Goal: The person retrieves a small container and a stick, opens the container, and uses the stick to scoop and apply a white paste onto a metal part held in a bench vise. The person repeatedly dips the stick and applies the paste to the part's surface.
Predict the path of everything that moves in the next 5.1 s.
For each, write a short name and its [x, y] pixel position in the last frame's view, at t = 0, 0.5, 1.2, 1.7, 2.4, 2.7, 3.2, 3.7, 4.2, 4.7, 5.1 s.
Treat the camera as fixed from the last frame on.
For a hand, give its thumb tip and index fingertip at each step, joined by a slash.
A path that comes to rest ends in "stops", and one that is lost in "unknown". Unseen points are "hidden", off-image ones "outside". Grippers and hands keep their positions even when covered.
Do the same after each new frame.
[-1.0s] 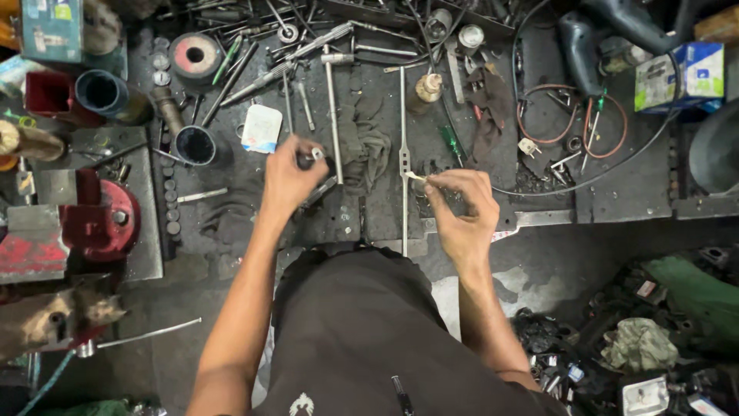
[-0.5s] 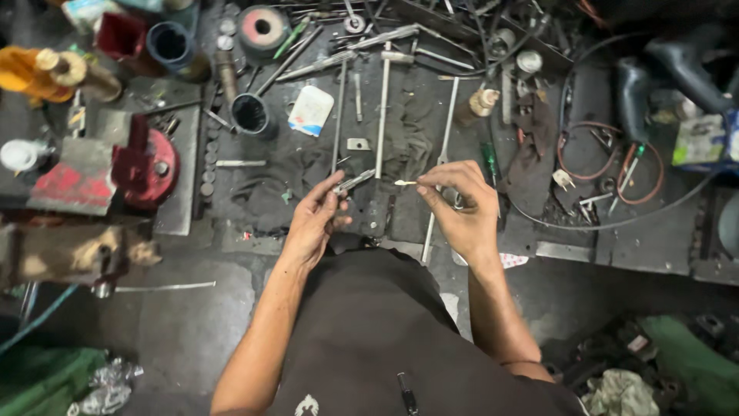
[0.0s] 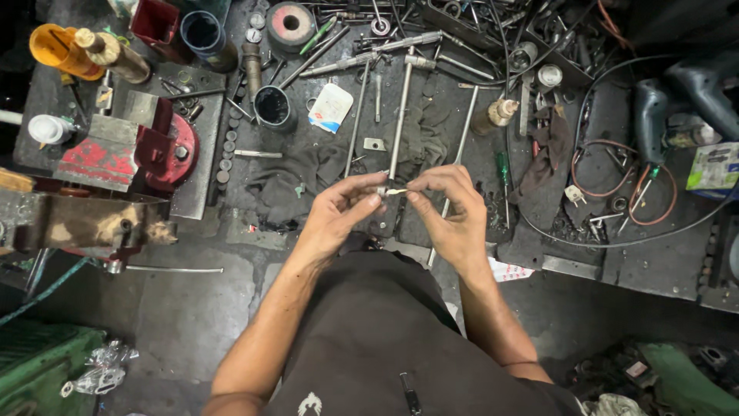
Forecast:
small cylindrical metal insert: [381, 191] [406, 178] [409, 178] [406, 178] [407, 182] [405, 183] [404, 184] [404, 183] [405, 182] [404, 186] [405, 189]
thin stick with white paste: [397, 191] [419, 180] [421, 179] [416, 181] [417, 182] [414, 179] [413, 181] [413, 187] [414, 186] [412, 192] [420, 183]
left hand: [376, 199]/[384, 180] [403, 192]/[402, 168] [406, 192]/[404, 168] [402, 190]/[398, 167] [402, 194]/[398, 172] [399, 196]/[397, 173] [397, 196]/[395, 174] [398, 193]/[396, 173] [397, 191]/[396, 176] [396, 194]/[395, 180] [396, 202]/[395, 180]
right hand: [408, 194]/[416, 187] [430, 190]/[437, 183] [428, 186]/[434, 179] [426, 194]/[429, 183] [428, 196]/[430, 184] [428, 191]/[430, 180] [424, 189]/[426, 179] [426, 194]/[426, 181] [427, 195]/[427, 182] [425, 199]/[426, 189] [431, 193]/[435, 182]

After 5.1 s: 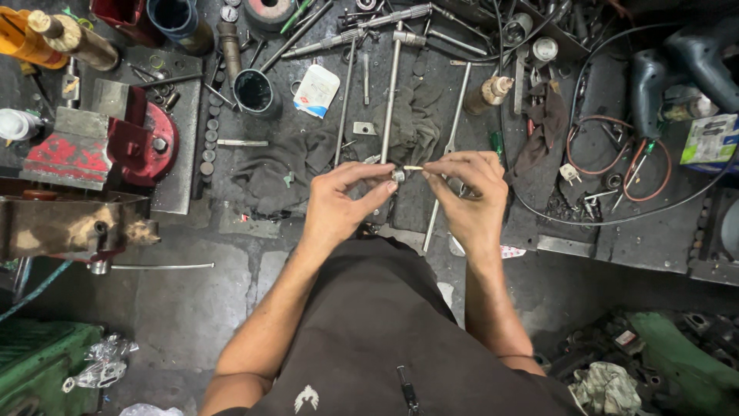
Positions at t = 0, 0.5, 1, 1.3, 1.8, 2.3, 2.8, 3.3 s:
small cylindrical metal insert: [398, 174] [399, 179] [394, 181] [393, 183] [394, 188] [395, 189] [393, 193] [387, 201]
thin stick with white paste: [413, 168] [408, 174] [405, 174] [403, 178] [404, 182] [406, 186] [397, 188] [407, 191]
left hand: [390, 188]/[387, 165] [390, 191]/[388, 171] [384, 192]/[384, 173] [382, 193]/[382, 174] [385, 196]/[383, 178] [386, 201]/[385, 183] [386, 201]/[384, 183] [373, 215]/[382, 200]
right hand: [425, 177]/[429, 166] [421, 182]/[423, 169] [418, 182]/[421, 172] [414, 185]/[417, 176] [415, 190]/[419, 181] [421, 197]/[422, 185] [401, 202]/[415, 209] [417, 203]/[422, 189]

